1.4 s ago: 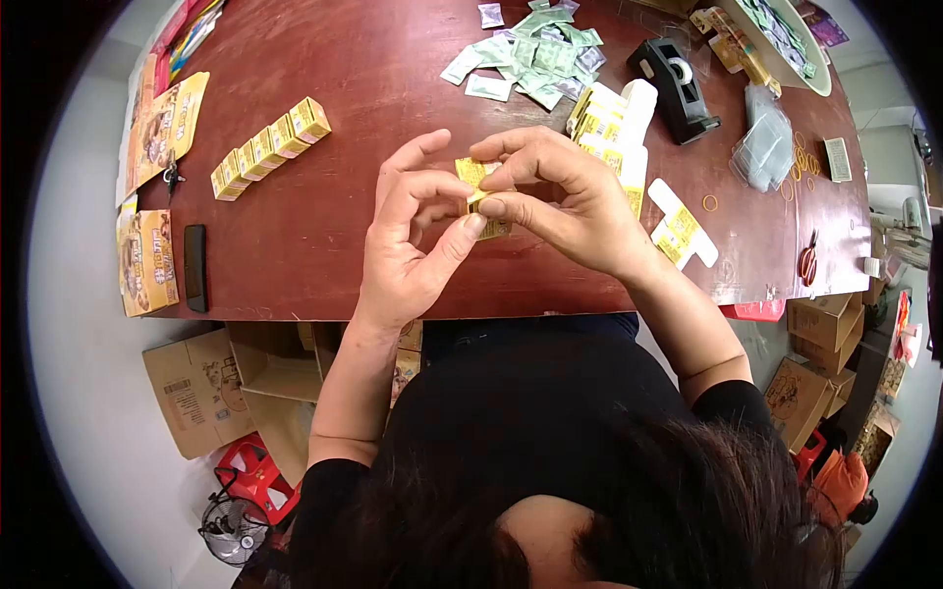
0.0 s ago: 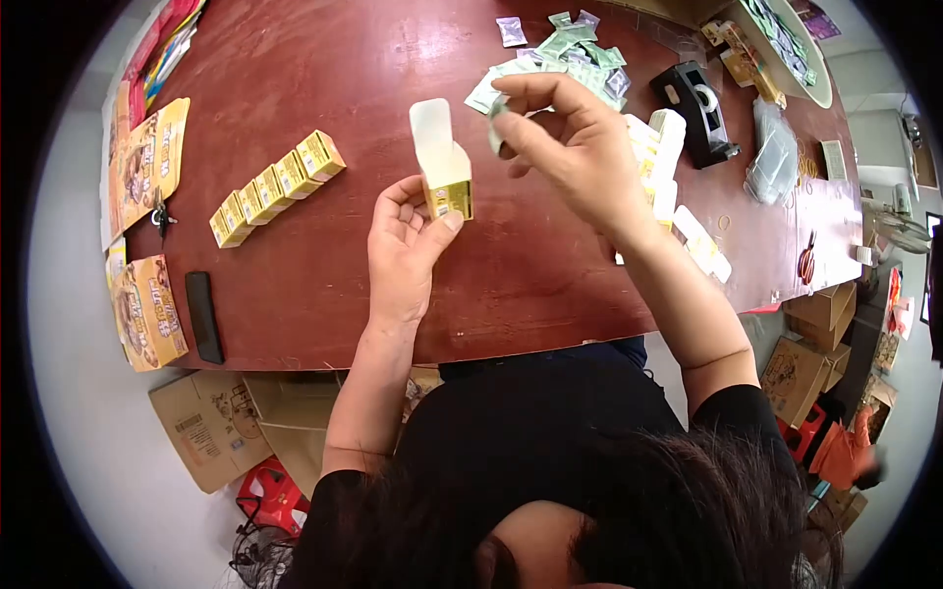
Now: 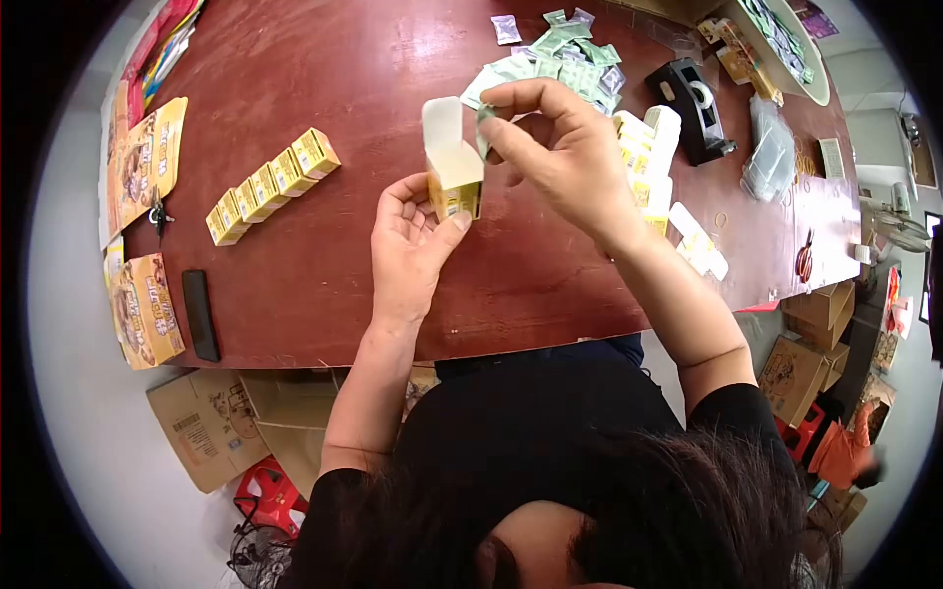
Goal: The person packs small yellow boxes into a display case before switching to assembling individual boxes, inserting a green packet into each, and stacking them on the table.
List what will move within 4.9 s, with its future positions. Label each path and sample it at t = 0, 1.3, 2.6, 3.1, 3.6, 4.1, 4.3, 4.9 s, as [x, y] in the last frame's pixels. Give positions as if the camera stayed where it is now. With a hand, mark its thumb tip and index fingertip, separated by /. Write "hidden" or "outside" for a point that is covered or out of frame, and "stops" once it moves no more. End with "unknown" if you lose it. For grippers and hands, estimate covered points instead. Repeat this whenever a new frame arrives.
small yellow box: [457, 188] [595, 238] [338, 134] [347, 137] stops
small yellow box: [695, 243] [695, 243] [701, 261] [592, 253] [595, 262] [585, 246] [582, 256] [567, 235]
left hand: [461, 212]/[431, 175] [592, 257]/[562, 171] [336, 150]/[315, 106] [561, 285]/[607, 198] [571, 276]/[565, 199] [567, 266]/[560, 220] [565, 261]/[556, 211] [548, 236]/[518, 191]
right hand: [493, 124]/[487, 96] [601, 231]/[599, 203] [715, 243]/[722, 233] [613, 227]/[611, 194] [599, 310]/[616, 194] [580, 286]/[581, 203] [581, 276]/[586, 216] [562, 207]/[561, 192]

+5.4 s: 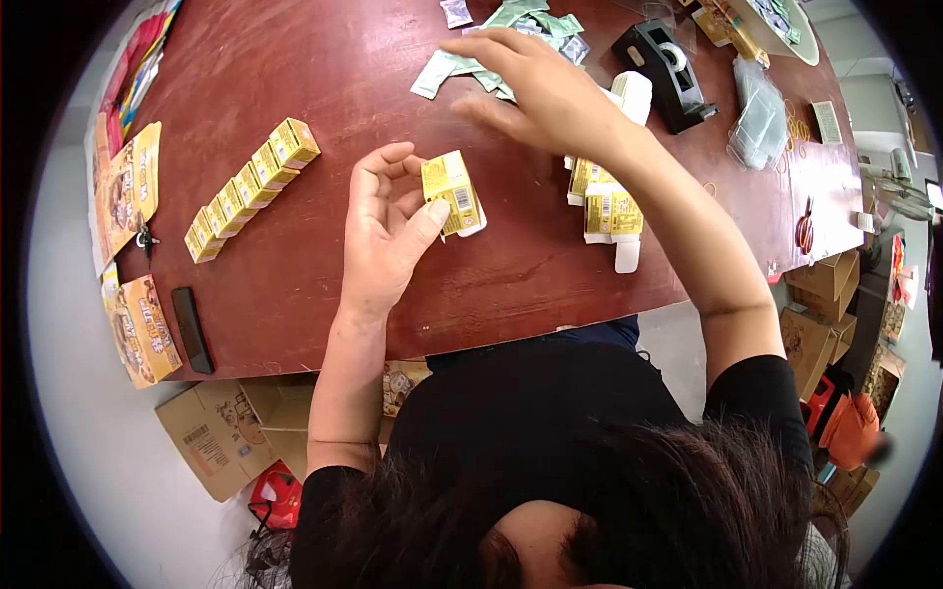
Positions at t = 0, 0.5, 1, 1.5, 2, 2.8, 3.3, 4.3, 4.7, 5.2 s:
small yellow box: [451, 191] [370, 176] [462, 187] [506, 226] [506, 212] [328, 114] [314, 128] stops
small yellow box: [613, 215] [613, 215] [613, 215] [613, 215] [613, 215] [613, 215] [613, 215] [560, 258] [539, 225] [515, 201]
green packet: hidden [477, 134] [469, 183] hidden hidden hidden hidden hidden hidden hidden
left hand: [442, 202]/[416, 153] [379, 192]/[349, 149] [482, 216]/[431, 153] [522, 251]/[496, 207] [519, 240]/[468, 161] [336, 133]/[309, 95] [523, 200]/[504, 162] [560, 271]/[565, 204] [549, 269]/[512, 176] [528, 230]/[504, 156]
right hand: [466, 107]/[460, 68] [479, 135]/[482, 117] [501, 201]/[517, 108] [525, 247]/[500, 194] [496, 199]/[499, 169] [565, 209]/[589, 89] [627, 192]/[658, 132] [582, 280]/[587, 190] [553, 291]/[552, 166] [520, 229]/[527, 121]

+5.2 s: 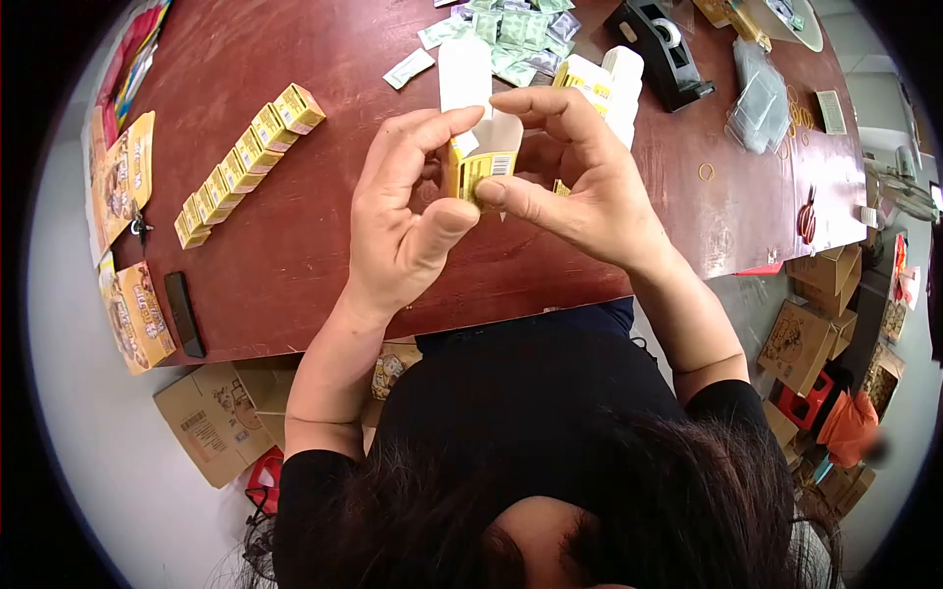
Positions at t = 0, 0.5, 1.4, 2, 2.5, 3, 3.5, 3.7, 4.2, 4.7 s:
small yellow box: [482, 168] [469, 196] [413, 177] [341, 145] [408, 131] [440, 130] [461, 178] [444, 141] [448, 157] [452, 172]
green packet: [408, 68] [408, 68] [408, 68] [388, 83] [408, 102] [425, 126] hidden hidden hidden hidden
left hand: [493, 198]/[472, 123] [451, 192]/[435, 145] [387, 178]/[376, 146] [332, 165]/[313, 129] [430, 153]/[385, 102] [443, 166]/[384, 92] [450, 191]/[446, 137] [436, 177]/[424, 122] [437, 188]/[379, 108] [430, 186]/[398, 116]
right hand: [489, 199]/[499, 89] [482, 206]/[466, 131] [400, 161]/[400, 143] [394, 80]/[398, 61] [429, 115]/[422, 97] [465, 173]/[457, 51] [476, 182]/[448, 101] [458, 173]/[451, 68] [451, 199]/[457, 132] [450, 164]/[442, 113]

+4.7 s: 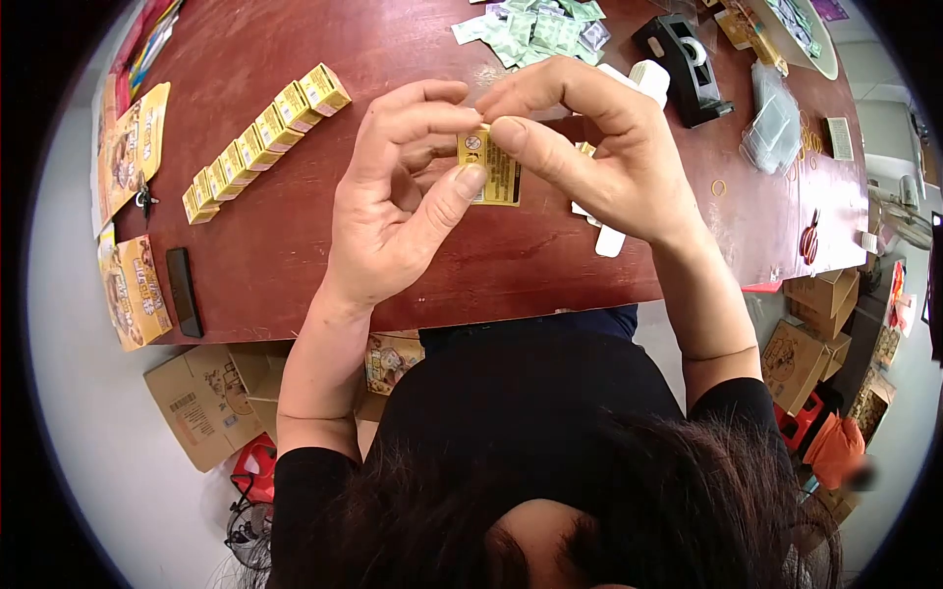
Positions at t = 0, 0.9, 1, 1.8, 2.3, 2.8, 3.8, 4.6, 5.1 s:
small yellow box: [298, 107] [289, 107] [279, 103] [263, 114] stops
small yellow box: [324, 90] [312, 94] [303, 91] [286, 105] stops
small yellow box: [489, 165] [344, 85] [331, 88] [313, 97] stops
small yellow box: [599, 194] [599, 194] [599, 194] [599, 194] [603, 196] [562, 213] [474, 178] [471, 181] [463, 155]
row of small yellow boxes: [236, 165] [224, 156] [217, 143] [208, 142] stops
left hand: [475, 175]/[451, 103] [237, 176]/[202, 144] [224, 167]/[199, 134] [384, 111]/[364, 61] [575, 196]/[571, 169] [542, 252]/[624, 183] [487, 221]/[440, 128] [458, 188]/[455, 126] [441, 159]/[416, 114]
right hand: [500, 155]/[494, 105] [312, 120]/[307, 70] [298, 119]/[307, 74] [590, 207]/[617, 119] [632, 185]/[656, 172] [613, 178]/[616, 177] [500, 243]/[486, 121] [484, 177]/[476, 125] [475, 143]/[460, 100]

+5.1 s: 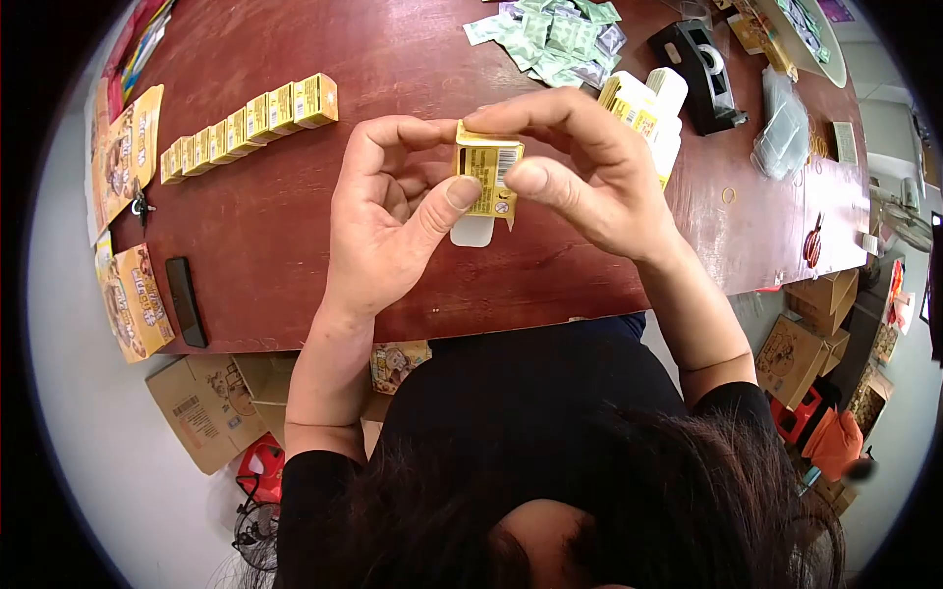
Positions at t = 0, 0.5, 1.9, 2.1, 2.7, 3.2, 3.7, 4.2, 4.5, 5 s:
small yellow box: [488, 174] [474, 164] [468, 137] [466, 134] [480, 180] [470, 192] [168, 241] [179, 197] stops
small yellow box: hidden hidden [622, 204] [622, 204] [622, 204] [622, 204] [622, 204] [641, 186] [476, 250] [505, 235]
left hand: [470, 182]/[440, 131] [463, 174]/[430, 122] [483, 175]/[440, 106] [476, 174]/[417, 96] [493, 209]/[431, 124] [472, 221]/[439, 148] [157, 239]/[157, 228] [153, 206]/[147, 211] [420, 271]/[485, 153] [503, 278]/[443, 132]
right hand: [509, 169]/[491, 120] [484, 139]/[481, 130] [497, 127]/[491, 98] [504, 150]/[508, 58] [500, 196]/[505, 152] [482, 195]/[477, 156] [611, 216]/[627, 147] [614, 209]/[671, 146] [488, 312]/[493, 252] [504, 315]/[506, 141]

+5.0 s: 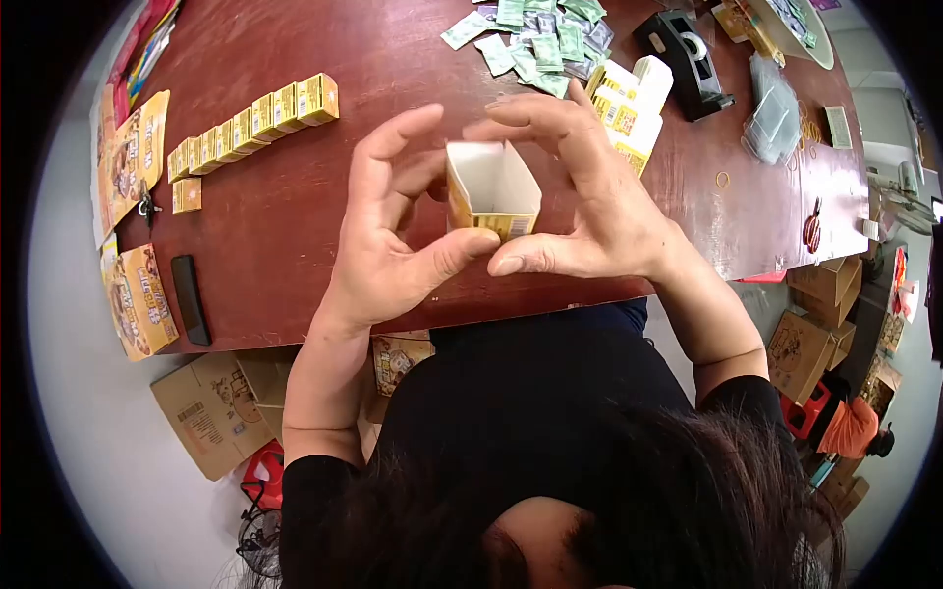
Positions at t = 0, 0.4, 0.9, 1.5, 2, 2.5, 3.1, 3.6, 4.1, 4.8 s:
small yellow box: [492, 199] [487, 205] [473, 174] [471, 171] [471, 168] [458, 164] [432, 166] [412, 164] [358, 148] [419, 155]
green packet: [466, 29] [466, 29] [466, 29] [466, 29] [466, 29] [466, 29] [466, 29] [466, 29] [434, 27] [420, 128]
left hand: [492, 242]/[434, 111] [480, 217]/[479, 166] [465, 182]/[449, 130] [465, 183]/[441, 121] [463, 178]/[442, 113] [453, 175]/[441, 123] [420, 173]/[416, 121] [404, 177]/[385, 163] [340, 162]/[328, 131] [423, 189]/[362, 108]
right hand: [495, 281]/[491, 114] [497, 230]/[493, 161] [489, 137]/[491, 84] [468, 165]/[462, 140] [482, 128]/[479, 113] [464, 150]/[462, 128] [456, 160]/[442, 129] [430, 107]/[427, 88] [425, 29]/[423, 20] [440, 196]/[430, 81]

